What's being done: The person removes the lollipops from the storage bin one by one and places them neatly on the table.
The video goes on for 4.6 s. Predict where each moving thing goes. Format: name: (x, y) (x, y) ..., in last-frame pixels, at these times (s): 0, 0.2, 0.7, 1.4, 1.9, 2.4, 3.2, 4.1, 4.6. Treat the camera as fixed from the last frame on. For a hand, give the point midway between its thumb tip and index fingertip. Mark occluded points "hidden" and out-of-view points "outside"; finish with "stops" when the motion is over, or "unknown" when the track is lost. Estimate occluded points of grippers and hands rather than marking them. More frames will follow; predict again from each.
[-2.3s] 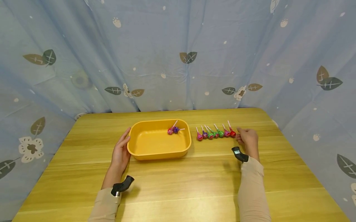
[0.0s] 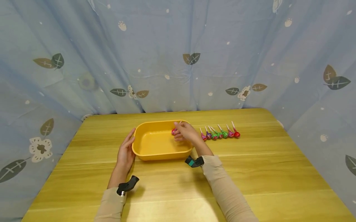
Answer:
pink lollipop: (174, 132) (174, 132) (172, 133) (167, 136) (164, 139) (165, 137) (171, 139) (191, 137) (198, 133)
right hand: (173, 125) (172, 127) (170, 129) (164, 135) (164, 137) (164, 135) (168, 135) (189, 132) (196, 128)

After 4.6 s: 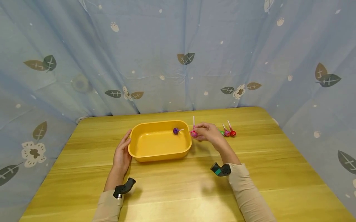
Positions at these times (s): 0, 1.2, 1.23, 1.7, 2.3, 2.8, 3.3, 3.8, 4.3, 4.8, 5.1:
pink lollipop: (194, 133) (228, 122) (229, 122) (238, 125) (239, 132) stops
right hand: (192, 128) (227, 118) (227, 119) (236, 121) (240, 129) (238, 130) (237, 131) (238, 130) (237, 126) (227, 123) (210, 121)

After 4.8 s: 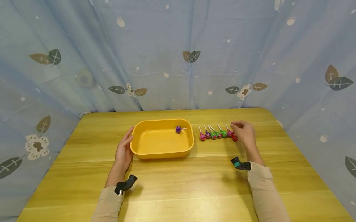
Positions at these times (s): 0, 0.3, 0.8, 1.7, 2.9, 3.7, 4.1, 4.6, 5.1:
purple lollipop: (179, 129) (179, 129) (179, 129) (178, 130) (170, 137) (169, 132) (176, 129) (189, 124) (201, 128)
right hand: (231, 124) (213, 121) (189, 121) (173, 126) (165, 136) (167, 130) (175, 126) (190, 122) (201, 127)

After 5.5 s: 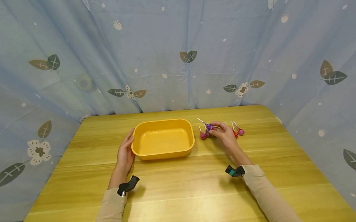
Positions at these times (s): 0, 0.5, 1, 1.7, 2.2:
purple lollipop: (209, 127) (228, 125) (247, 124) (248, 130) (246, 130)
right hand: (209, 127) (226, 125) (244, 125) (247, 129) (246, 130)

